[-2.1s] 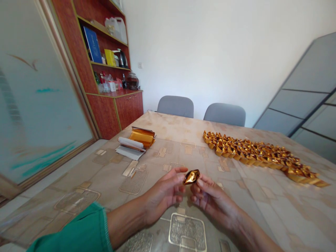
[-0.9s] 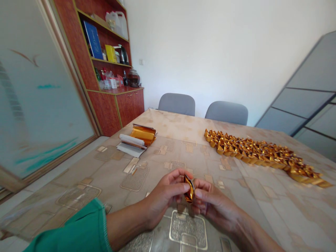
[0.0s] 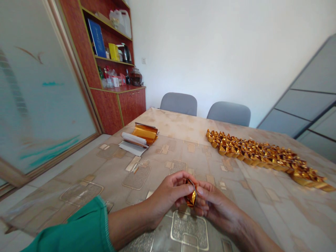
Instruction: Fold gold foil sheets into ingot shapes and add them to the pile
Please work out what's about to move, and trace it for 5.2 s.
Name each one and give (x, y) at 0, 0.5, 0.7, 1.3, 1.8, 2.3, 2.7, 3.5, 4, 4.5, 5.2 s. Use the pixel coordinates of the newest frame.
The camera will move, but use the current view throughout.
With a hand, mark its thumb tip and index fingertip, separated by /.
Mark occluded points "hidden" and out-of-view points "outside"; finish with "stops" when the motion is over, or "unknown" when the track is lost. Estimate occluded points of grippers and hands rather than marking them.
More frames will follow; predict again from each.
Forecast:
folded gold foil ingot: (191, 193) (190, 192) (191, 189) (198, 187) (192, 182) (193, 180) (191, 181) (190, 182) (188, 182) (190, 180) (223, 162)
left hand: (198, 186)/(196, 185) (195, 183)/(197, 186) (197, 186)/(197, 183) (197, 201)/(199, 173) (196, 192)/(191, 178) (195, 193)/(193, 177) (195, 195)/(195, 181) (193, 193)/(191, 180) (192, 193)/(190, 182) (192, 192)/(193, 173) (187, 182)/(190, 172)
right hand: (198, 189)/(192, 193) (198, 188)/(194, 193) (197, 187)/(191, 188) (204, 183)/(199, 185) (206, 186)/(197, 181) (200, 189)/(194, 185) (197, 191)/(190, 187) (197, 190)/(193, 186) (198, 190)/(193, 192) (198, 185)/(195, 188) (228, 167)/(225, 168)

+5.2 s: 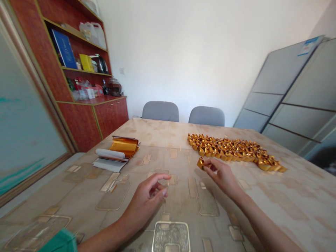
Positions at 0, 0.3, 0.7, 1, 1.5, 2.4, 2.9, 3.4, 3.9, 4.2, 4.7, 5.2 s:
folded gold foil ingot: (201, 163) (250, 168) (256, 164) (257, 163) hidden hidden hidden hidden hidden hidden hidden hidden
gold foil sheet with white back: hidden hidden hidden hidden hidden (119, 150) (120, 152) (122, 151) (121, 152) (120, 151) (120, 149) (130, 146)
left hand: (167, 191)/(170, 180) (168, 193)/(174, 186) (166, 188)/(171, 186) (167, 189)/(172, 187) (117, 153)/(126, 144) (113, 155)/(118, 157) (111, 155)/(112, 155) (113, 152)/(116, 154) (115, 158)/(115, 161) (114, 156)/(115, 158) (108, 149)/(108, 150) (116, 150)/(121, 149)
right hand: (205, 167)/(203, 169) (250, 169)/(250, 171) (258, 166)/(258, 168) (259, 164)/(259, 166) (212, 167)/(209, 165) (169, 187)/(164, 191) (171, 186)/(164, 190) (171, 187)/(165, 191) (171, 189)/(163, 192) (169, 191)/(162, 193) (169, 189)/(162, 194) (168, 183)/(164, 183)

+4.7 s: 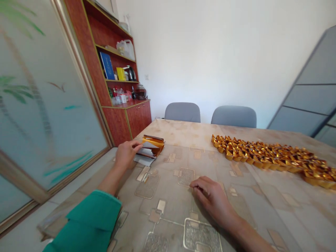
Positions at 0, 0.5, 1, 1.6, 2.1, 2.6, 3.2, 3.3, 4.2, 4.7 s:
gold foil sheet with white back: (150, 146) (160, 143) (204, 180) (195, 173) (210, 200) (204, 204) (206, 195) (204, 197) (204, 200) (202, 199)
left hand: (141, 145)/(141, 146) (149, 146)/(153, 146) (192, 196)/(196, 194) (182, 173)/(174, 153) (198, 211)/(209, 206) (193, 220)/(191, 215) (187, 200)/(195, 183) (187, 199)/(195, 183) (190, 201)/(194, 199) (189, 194)/(187, 197)
right hand: (196, 188)/(190, 191) (196, 182)/(192, 182) (210, 172)/(209, 167) (214, 170)/(210, 166) (222, 199)/(215, 197) (224, 207)/(211, 205) (218, 196)/(219, 202) (215, 196)/(219, 203) (216, 192)/(216, 197) (216, 191)/(215, 195)

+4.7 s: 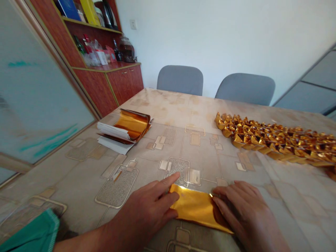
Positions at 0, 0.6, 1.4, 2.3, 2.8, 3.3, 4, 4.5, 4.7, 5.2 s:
gold foil sheet with white back: (196, 207) (197, 206) (199, 207) (200, 206) (199, 205) (208, 206) (206, 203) (209, 205) (209, 205) (205, 206)
left hand: (177, 203)/(176, 201) (177, 203)/(184, 201) (184, 227)/(202, 226) (179, 231)/(201, 222) (180, 231)/(199, 221) (204, 217)/(213, 213) (202, 222)/(227, 225) (200, 221)/(223, 225) (199, 220)/(234, 230) (196, 214)/(223, 222)
right hand: (217, 197)/(215, 200) (219, 196)/(215, 196) (216, 203)/(210, 192) (226, 216)/(225, 209) (234, 207)/(226, 198) (227, 216)/(235, 225) (230, 210)/(233, 224) (236, 231)/(221, 224) (238, 233)/(223, 217) (226, 221)/(215, 213)

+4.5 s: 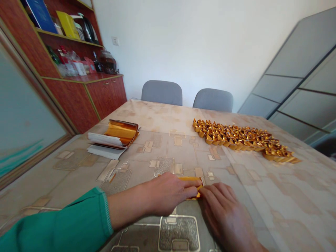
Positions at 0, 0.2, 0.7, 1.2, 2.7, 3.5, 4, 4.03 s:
gold foil sheet with white back: (189, 186) (190, 187) (187, 188) (189, 187) (184, 193) stops
left hand: (184, 199)/(199, 198) (183, 199)/(206, 198) (180, 195)/(199, 196) (186, 204)/(185, 192) (164, 238)/(180, 201) (150, 244)/(167, 202) (167, 200)/(161, 204) (168, 199)/(161, 203)
right hand: (207, 198)/(198, 196) (209, 201)/(199, 193) (201, 195)/(194, 192) (204, 191)/(198, 194) (204, 239)/(195, 206) (210, 238)/(199, 209) (209, 213)/(202, 209) (207, 208)/(202, 209)

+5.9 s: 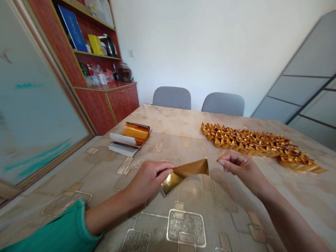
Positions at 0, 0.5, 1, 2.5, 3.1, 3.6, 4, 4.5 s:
gold foil sheet with white back: (185, 173) (190, 195) (187, 208) (190, 205) stops
left hand: (173, 171)/(177, 175) (180, 200)/(183, 197) (176, 205)/(175, 210) (171, 199)/(171, 197) (184, 247)/(192, 222) (182, 244)/(195, 220) (182, 246)/(193, 218) (179, 241)/(195, 220)
right hand: (218, 160)/(222, 167) (195, 193)/(198, 200) (191, 220)/(186, 221) (194, 210)/(191, 215) (194, 211)/(187, 210) (194, 213)/(189, 196) (195, 214)/(194, 217) (196, 216)/(194, 217)

